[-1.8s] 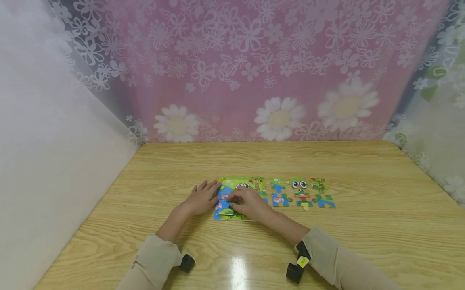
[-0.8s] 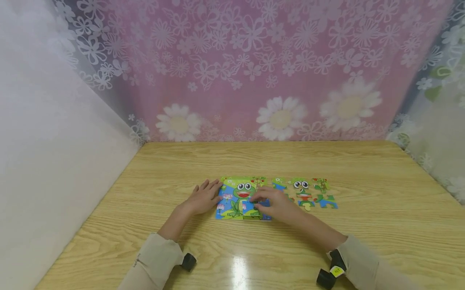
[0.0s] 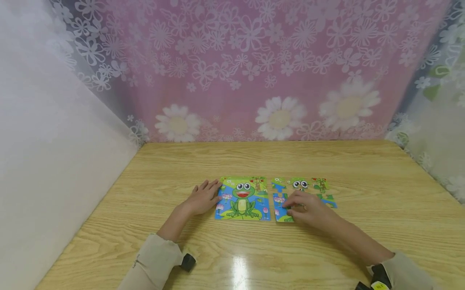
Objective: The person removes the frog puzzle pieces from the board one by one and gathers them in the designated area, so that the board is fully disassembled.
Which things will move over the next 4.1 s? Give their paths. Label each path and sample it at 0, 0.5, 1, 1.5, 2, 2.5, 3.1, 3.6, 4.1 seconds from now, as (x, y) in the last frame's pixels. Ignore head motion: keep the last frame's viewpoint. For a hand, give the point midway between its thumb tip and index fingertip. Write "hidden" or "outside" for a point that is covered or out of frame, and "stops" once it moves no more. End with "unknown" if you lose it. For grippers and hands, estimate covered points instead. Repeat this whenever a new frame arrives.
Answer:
right hand: (289, 210) (291, 215) (292, 217) (292, 216) (280, 212) (259, 207) (252, 208) stops

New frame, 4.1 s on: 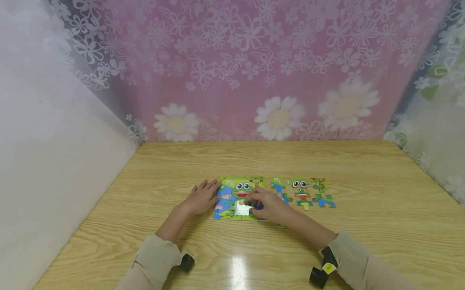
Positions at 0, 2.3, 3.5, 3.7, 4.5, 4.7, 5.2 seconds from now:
frog belly puzzle piece: (243, 208) (299, 211) (309, 219) (309, 219) (307, 220) (307, 220) hidden
right hand: (252, 206) (312, 211) (322, 219) (321, 220) (315, 215) (305, 212) (279, 207)

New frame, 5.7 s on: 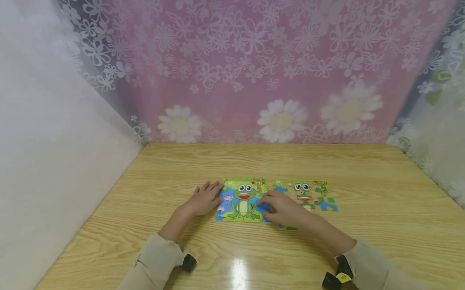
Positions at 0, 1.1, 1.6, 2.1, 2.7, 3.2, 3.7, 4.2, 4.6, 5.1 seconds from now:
blue corner puzzle piece with frog foot: (261, 213) (261, 212) (260, 212) (260, 211) (261, 211) (261, 210) (262, 209) (270, 204) (285, 204) (310, 206)
right hand: (265, 210) (263, 212) (263, 212) (263, 213) (263, 213) (263, 211) (264, 210) (274, 204) (291, 205) (315, 208)

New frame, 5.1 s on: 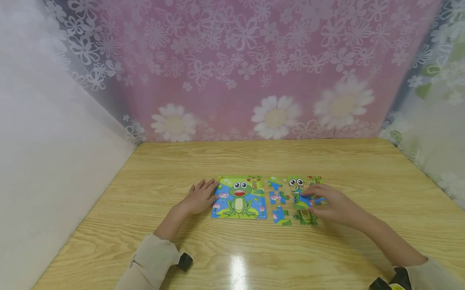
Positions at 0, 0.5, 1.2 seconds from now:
blue corner puzzle piece with frog foot: (304, 201) (320, 206) (331, 214)
right hand: (309, 203) (325, 206) (337, 216)

